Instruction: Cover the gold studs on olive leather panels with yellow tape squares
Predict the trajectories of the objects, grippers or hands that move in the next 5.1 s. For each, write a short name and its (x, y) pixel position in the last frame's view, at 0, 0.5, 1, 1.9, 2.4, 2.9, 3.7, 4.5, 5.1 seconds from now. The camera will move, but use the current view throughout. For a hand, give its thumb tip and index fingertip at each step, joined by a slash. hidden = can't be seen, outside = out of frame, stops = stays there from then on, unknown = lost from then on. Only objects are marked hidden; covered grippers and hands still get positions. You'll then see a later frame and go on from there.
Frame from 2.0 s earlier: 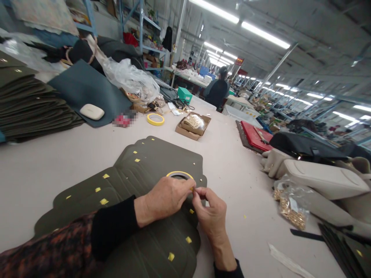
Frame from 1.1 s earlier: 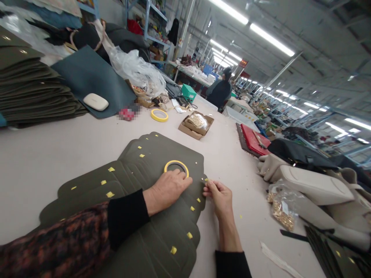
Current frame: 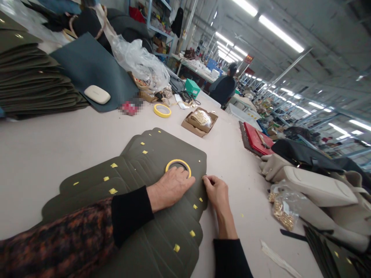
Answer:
yellow tape square: (205, 176) (203, 186) hidden hidden hidden hidden hidden hidden hidden
left hand: (185, 183)/(187, 185) (190, 179)/(193, 182) (193, 185)/(202, 175) (185, 178)/(186, 180) (187, 176)/(187, 177) (190, 177)/(193, 177) (193, 179)/(192, 180) (187, 185)/(188, 188) (189, 187)/(189, 188)
right hand: (205, 178)/(202, 180) (204, 189)/(201, 192) (199, 185)/(194, 184) (199, 172)/(197, 175) (201, 172)/(200, 170) (200, 171)/(198, 170) (199, 183)/(195, 182) (198, 188)/(198, 194) (196, 190)/(195, 185)

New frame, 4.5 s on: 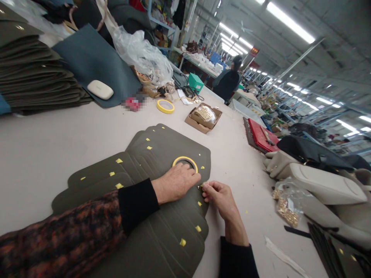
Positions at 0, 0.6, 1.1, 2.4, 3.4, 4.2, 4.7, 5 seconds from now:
yellow tape roll: (185, 167) (186, 168) (188, 170) (189, 159) (191, 162) (183, 157) (181, 158) (180, 158)
left hand: (192, 180)/(193, 183) (194, 182)/(194, 184) (197, 186)/(195, 187) (195, 164)/(199, 166) (198, 172)/(209, 161) (194, 166)/(193, 169) (186, 172)/(188, 175) (186, 171)/(189, 173)
right hand: (203, 184)/(203, 189) (200, 186)/(200, 181) (201, 187)/(196, 189) (209, 178)/(204, 173) (206, 176)/(202, 170) (200, 167)/(198, 170) (200, 171)/(199, 176) (199, 170)/(196, 173)

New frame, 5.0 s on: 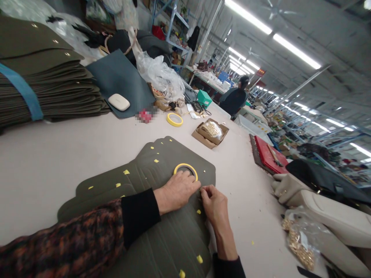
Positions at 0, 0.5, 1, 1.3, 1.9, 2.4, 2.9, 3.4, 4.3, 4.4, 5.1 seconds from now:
yellow tape roll: (185, 174) (186, 173) (191, 175) (193, 177) (193, 177) (187, 177) (186, 176) (188, 175) (196, 178) (195, 179) (190, 175)
yellow tape square: (202, 188) (200, 196) (198, 205) (198, 205) (198, 205) (198, 205) (198, 205) hidden hidden hidden hidden
yellow tape square: hidden hidden hidden hidden hidden (204, 185) (205, 184) (197, 198) (198, 203) stops
left hand: (191, 189)/(194, 191) (193, 186)/(196, 187) (199, 184)/(208, 180) (200, 189)/(210, 178) (201, 186)/(200, 189) (192, 192)/(195, 193) (196, 193)/(196, 193) (199, 188)/(199, 190) (205, 188)/(212, 184) (203, 189)/(213, 180) (201, 185)/(200, 189)
right hand: (204, 189)/(201, 192) (205, 192)/(201, 191) (208, 194)/(204, 196) (207, 191)/(202, 188) (210, 185)/(208, 188) (207, 184)/(203, 185) (210, 183)/(208, 182) (201, 193)/(198, 200) (209, 191)/(205, 185) (208, 191)/(205, 185) (208, 187)/(205, 188)

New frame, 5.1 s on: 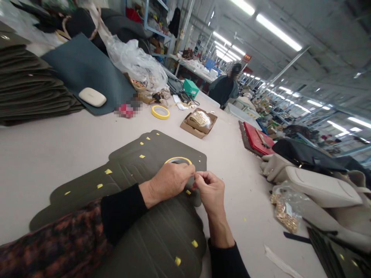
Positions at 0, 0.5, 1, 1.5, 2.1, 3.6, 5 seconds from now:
yellow tape square: hidden (206, 187) (195, 197) (195, 197) hidden hidden hidden
yellow tape square: hidden hidden hidden hidden hidden (197, 185) (193, 192)
left hand: (190, 174)/(189, 178) (186, 180)/(187, 179) (187, 185)/(187, 186) (187, 185)/(187, 186) (191, 176)/(195, 177) (185, 181)/(187, 184) (192, 181)/(202, 169)
right hand: (197, 175)/(195, 177) (206, 185)/(207, 187) (197, 196)/(196, 200) (202, 197)/(200, 194) (196, 198)/(194, 208) (201, 183)/(200, 187) (200, 182)/(197, 177)

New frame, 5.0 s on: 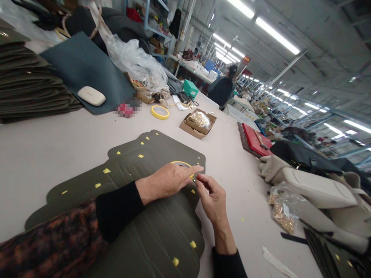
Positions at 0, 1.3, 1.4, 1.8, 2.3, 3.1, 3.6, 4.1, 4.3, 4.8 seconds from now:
left hand: (190, 182)/(201, 169) (185, 187)/(185, 189) (186, 186)/(185, 187) (185, 186)/(185, 188) (183, 184)/(187, 182) (189, 179)/(192, 179) (189, 182)/(194, 176) (195, 184)/(195, 183) (186, 183)/(187, 185) (182, 184)/(184, 187)
right hand: (199, 183)/(196, 178) (196, 180)/(192, 182) (196, 180)/(192, 179) (198, 181)/(195, 181) (195, 181)/(193, 182) (198, 185)/(194, 185) (196, 186)/(192, 185) unknown

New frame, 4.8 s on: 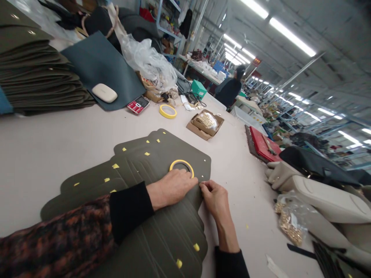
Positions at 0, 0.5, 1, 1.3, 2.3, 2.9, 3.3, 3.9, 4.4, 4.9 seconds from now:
yellow tape square: (201, 183) (200, 187) (198, 192) stops
yellow tape square: hidden hidden hidden hidden (201, 177) (202, 176) (200, 181) (195, 190) stops
left hand: (187, 184)/(189, 187) (192, 183)/(193, 185) (197, 180)/(208, 170) (196, 183)/(201, 179) (188, 181)/(189, 185) (187, 181)/(188, 184) (191, 179)/(190, 180) (192, 177)/(195, 179) (195, 178)/(203, 168) (194, 174)/(193, 177)
right hand: (203, 185)/(200, 186) (202, 185)/(199, 188) (206, 183)/(202, 179) (203, 184)/(198, 184) (203, 175)/(201, 179) (207, 178)/(204, 178) (203, 175)/(201, 177) (199, 190)/(196, 194) (202, 179)/(198, 174) (201, 176)/(198, 177)

